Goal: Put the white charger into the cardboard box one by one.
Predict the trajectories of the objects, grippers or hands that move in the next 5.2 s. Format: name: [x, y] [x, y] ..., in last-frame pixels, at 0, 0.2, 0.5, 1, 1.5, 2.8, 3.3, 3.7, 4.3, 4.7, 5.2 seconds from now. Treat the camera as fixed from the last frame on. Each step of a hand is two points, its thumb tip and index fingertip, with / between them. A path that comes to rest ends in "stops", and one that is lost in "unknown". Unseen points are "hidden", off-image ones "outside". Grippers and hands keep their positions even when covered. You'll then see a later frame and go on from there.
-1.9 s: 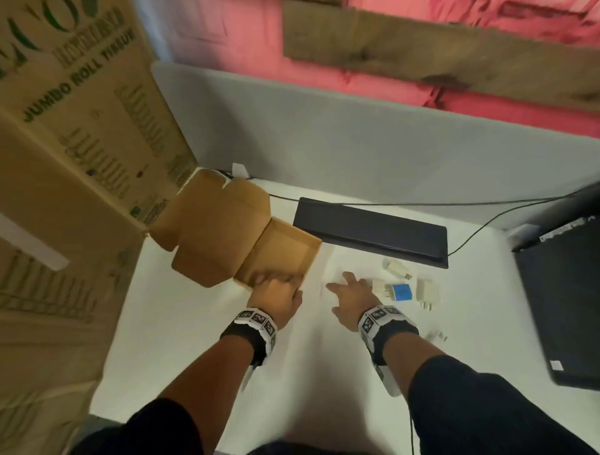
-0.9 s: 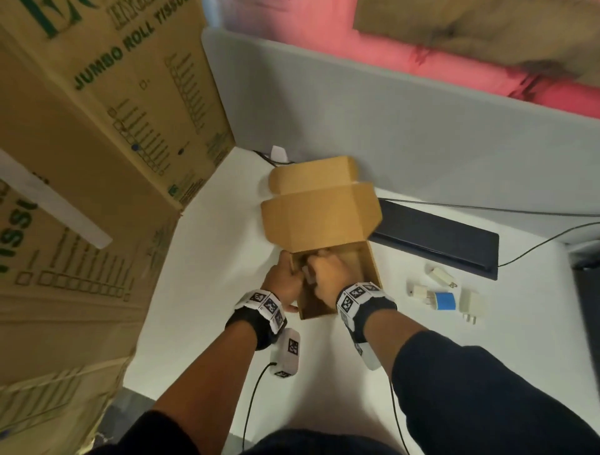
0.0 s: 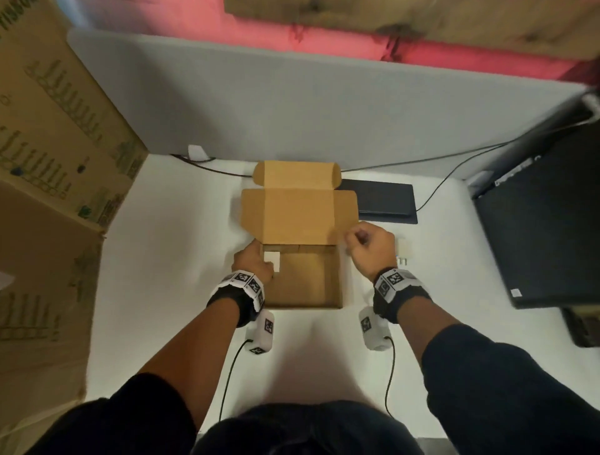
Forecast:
small brown cardboard box: [300, 244] [309, 238] [310, 239] [309, 239] [306, 235] [306, 234] [303, 234] [303, 235] [310, 236] stops
white charger with black lettering: hidden [372, 303] [359, 309] [368, 285] [315, 264] [307, 255] stops
white charger: [412, 288] [412, 288] [412, 288] [412, 288] [412, 288] [401, 305] [323, 252] [317, 249] [326, 252] stops
off-white charger: [403, 250] [403, 250] [403, 250] [403, 250] [403, 250] [403, 250] [403, 250] [403, 250] [403, 248] [403, 246] [347, 242]
left hand: [268, 263]/[267, 249] [279, 262]/[277, 248] [279, 261]/[277, 240] [278, 261]/[275, 242] [282, 261]/[276, 237] [297, 260]/[280, 245] [298, 260]/[281, 245] [297, 259]/[280, 245] [304, 260]/[288, 249] [301, 262]/[288, 250] [306, 260]/[288, 248]
right hand: [349, 235]/[345, 240] [378, 277]/[382, 274] [359, 304]/[376, 283] [364, 297]/[368, 275] [312, 276]/[313, 256] [392, 310]/[389, 290] [315, 260]/[323, 247] [312, 260]/[321, 259] [377, 245]/[378, 241] [399, 263]/[392, 248] [345, 254]/[349, 246]

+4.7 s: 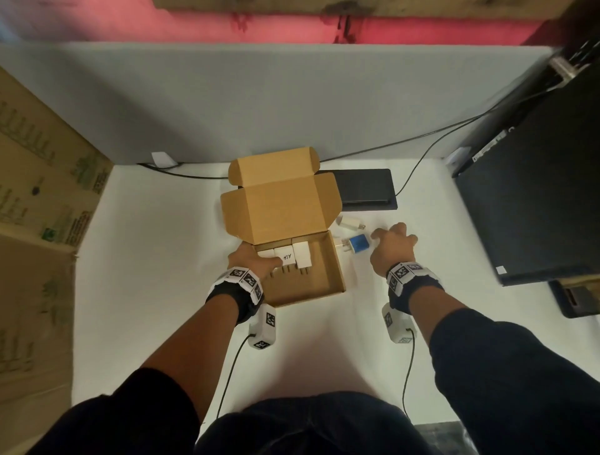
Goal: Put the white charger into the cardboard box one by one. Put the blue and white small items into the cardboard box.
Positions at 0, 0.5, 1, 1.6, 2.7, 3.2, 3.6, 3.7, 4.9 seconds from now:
off-white charger: [382, 235] [319, 239] [318, 242] stops
small white plug adapter: [339, 244] [339, 244] [339, 244] hidden [292, 260] [283, 275] [276, 287] stops
blue plug adapter: [358, 243] [358, 243] [358, 243] [358, 243] [358, 243] [358, 243] [358, 243] [358, 243] [292, 284]
left hand: [280, 262]/[267, 251] [285, 259]/[268, 248] [283, 260]/[267, 247] [284, 258]/[269, 245] [269, 263]/[268, 249] [272, 266]/[270, 249] [278, 279]/[271, 253] [278, 278]/[271, 252] [276, 284]/[272, 257]
right hand: [381, 253]/[373, 237] [321, 251]/[325, 242] [311, 249]/[309, 249] [331, 238]/[332, 238] [291, 267]/[298, 259] [275, 283]/[285, 291] [297, 267]/[297, 272] [320, 244]/[320, 250] [287, 289]/[295, 273]

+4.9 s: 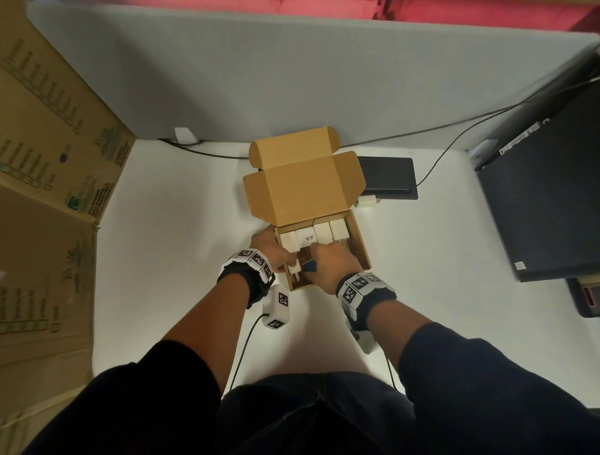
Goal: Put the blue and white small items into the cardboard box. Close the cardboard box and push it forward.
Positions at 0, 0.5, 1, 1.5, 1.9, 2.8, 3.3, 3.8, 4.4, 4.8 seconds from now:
small brown cardboard box: [309, 214] [313, 214] [311, 215] [313, 215] [311, 215] [311, 214] [311, 215] [310, 215] [318, 214] [324, 213]
slim white adapter: [367, 201] [367, 201] [367, 201] [372, 219] [392, 225] [325, 269] [324, 269] [318, 270] stops
left hand: [294, 266]/[290, 239] [297, 266]/[292, 238] [302, 265]/[291, 236] [302, 264]/[290, 236] [299, 265]/[290, 237] [303, 264]/[288, 235] [304, 263]/[289, 235] [305, 264]/[290, 234] [295, 234]/[287, 214] [280, 182]/[288, 192]
right hand: [304, 271]/[313, 256] [307, 270]/[323, 271] [374, 220]/[377, 198] [375, 230]/[370, 211] [383, 230]/[394, 213] [334, 268]/[319, 255] [327, 267]/[332, 256] [329, 254]/[332, 239] [356, 212]/[367, 203] [386, 174]/[371, 190]

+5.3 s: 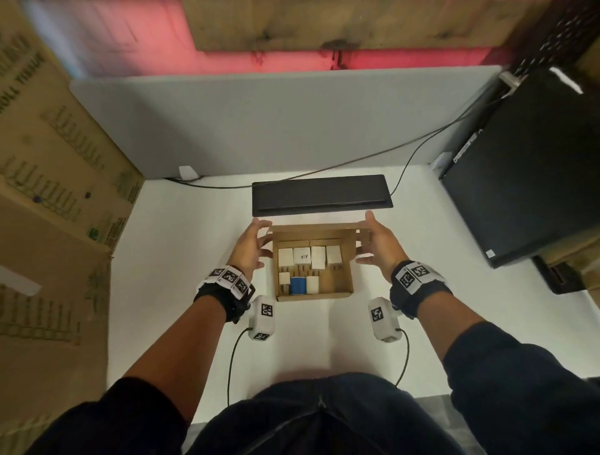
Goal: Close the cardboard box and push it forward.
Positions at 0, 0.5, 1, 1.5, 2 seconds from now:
small brown cardboard box: [314, 261] [314, 285] [315, 269] [317, 235] [317, 228]
left hand: [257, 220]/[275, 226] [284, 280]/[279, 302] [285, 269]/[285, 289] [291, 261]/[293, 260] [296, 260]/[293, 226]
right hand: [368, 211]/[349, 226] [341, 283]/[351, 285] [344, 287]/[349, 284] [349, 262]/[350, 249] [346, 248]/[355, 236]

